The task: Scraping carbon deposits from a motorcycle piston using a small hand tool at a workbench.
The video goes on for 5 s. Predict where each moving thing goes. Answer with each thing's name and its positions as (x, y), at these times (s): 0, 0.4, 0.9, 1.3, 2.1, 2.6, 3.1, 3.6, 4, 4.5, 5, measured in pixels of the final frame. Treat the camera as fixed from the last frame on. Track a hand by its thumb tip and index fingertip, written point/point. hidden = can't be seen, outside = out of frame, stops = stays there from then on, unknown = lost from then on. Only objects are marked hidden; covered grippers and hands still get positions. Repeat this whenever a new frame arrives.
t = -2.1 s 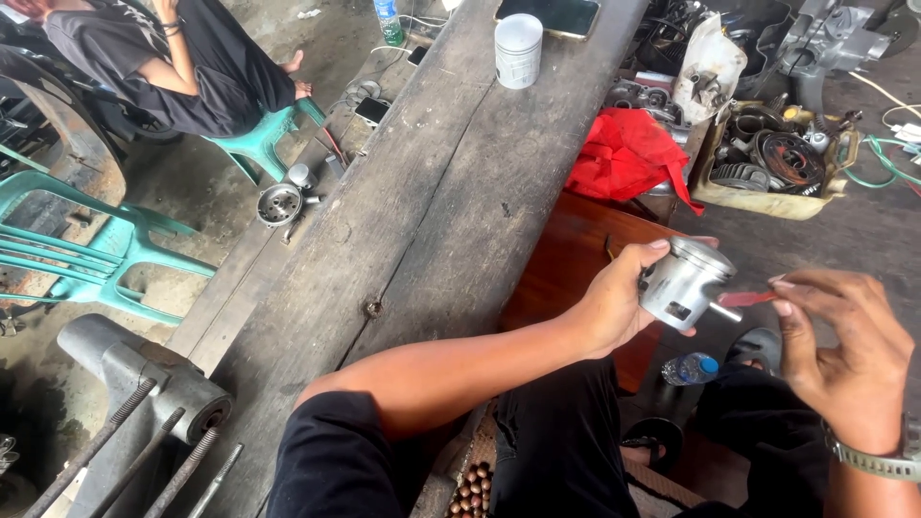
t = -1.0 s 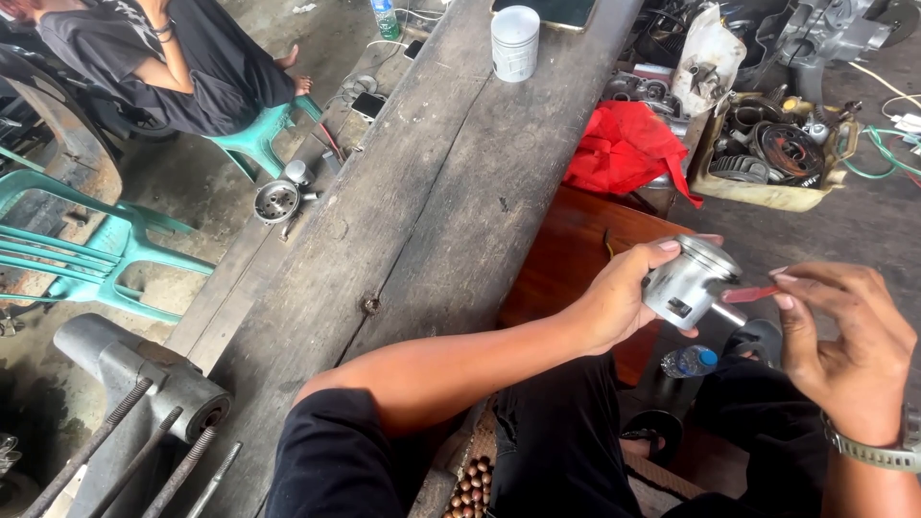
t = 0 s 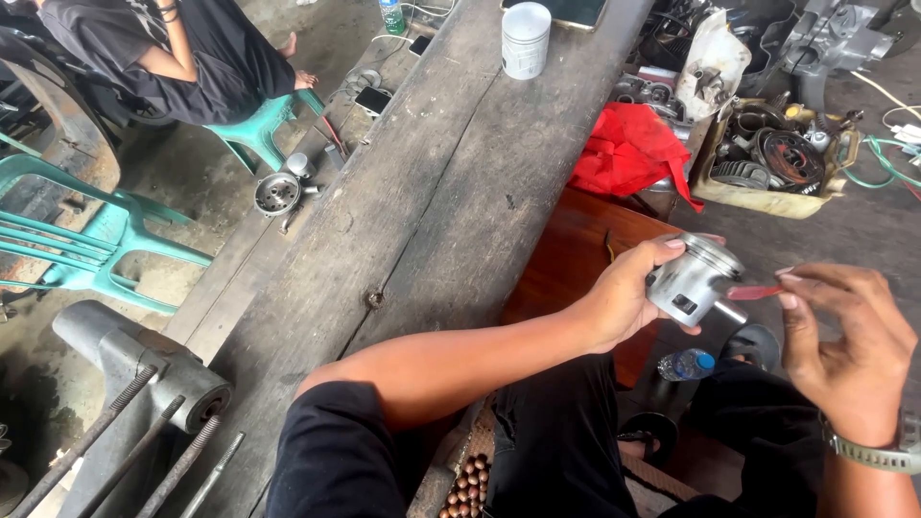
small red scraper: (755, 292) (734, 303) (756, 291) (734, 305) (751, 297) (746, 304) (738, 303) (755, 294) (757, 292) (733, 307) (753, 295)
right hand: (785, 290)/(790, 288) (774, 303)/(771, 300) (787, 290)/(792, 293) (771, 304)/(774, 309) (786, 293)/(787, 297) (781, 299)/(784, 303) (774, 302)/(775, 307) (789, 293)/(791, 302) (794, 291)/(793, 298) (773, 308)/(767, 310) (789, 296)/(789, 301)

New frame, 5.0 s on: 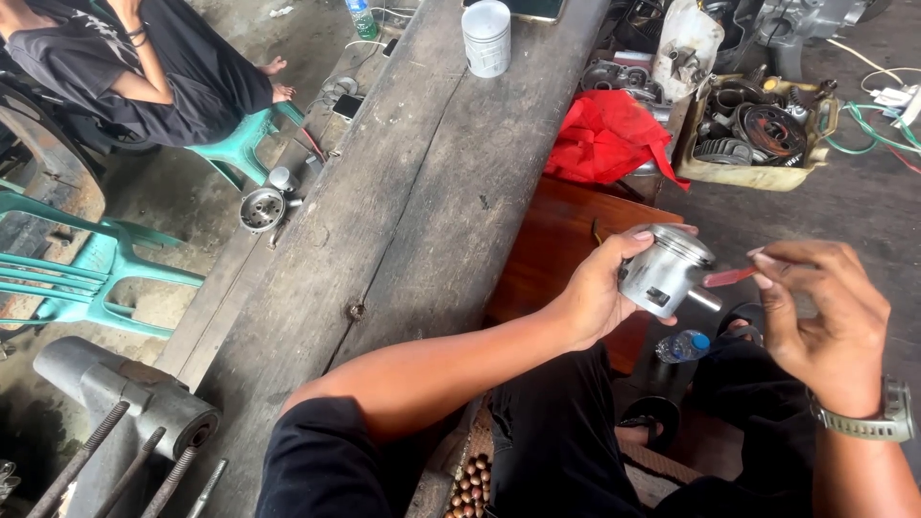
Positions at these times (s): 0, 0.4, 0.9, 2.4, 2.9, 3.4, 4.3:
small red scraper: (730, 276) (731, 275) (708, 291) (735, 274) (713, 290) (735, 275) (723, 286)
right hand: (764, 275)/(766, 280) (765, 271)/(770, 281) (744, 289)/(739, 289) (769, 269)/(769, 273) (749, 286)/(745, 288) (771, 270)/(769, 276) (752, 281)/(751, 283)

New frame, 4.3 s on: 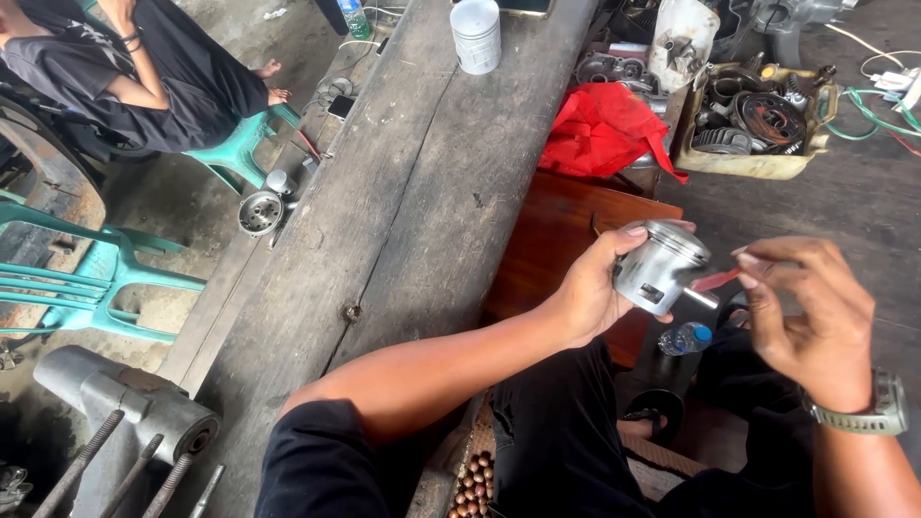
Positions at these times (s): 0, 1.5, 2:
small red scraper: (718, 279) (738, 263) (725, 277)
right hand: (747, 274)/(747, 275) (767, 257)/(771, 265) (754, 272)/(755, 277)

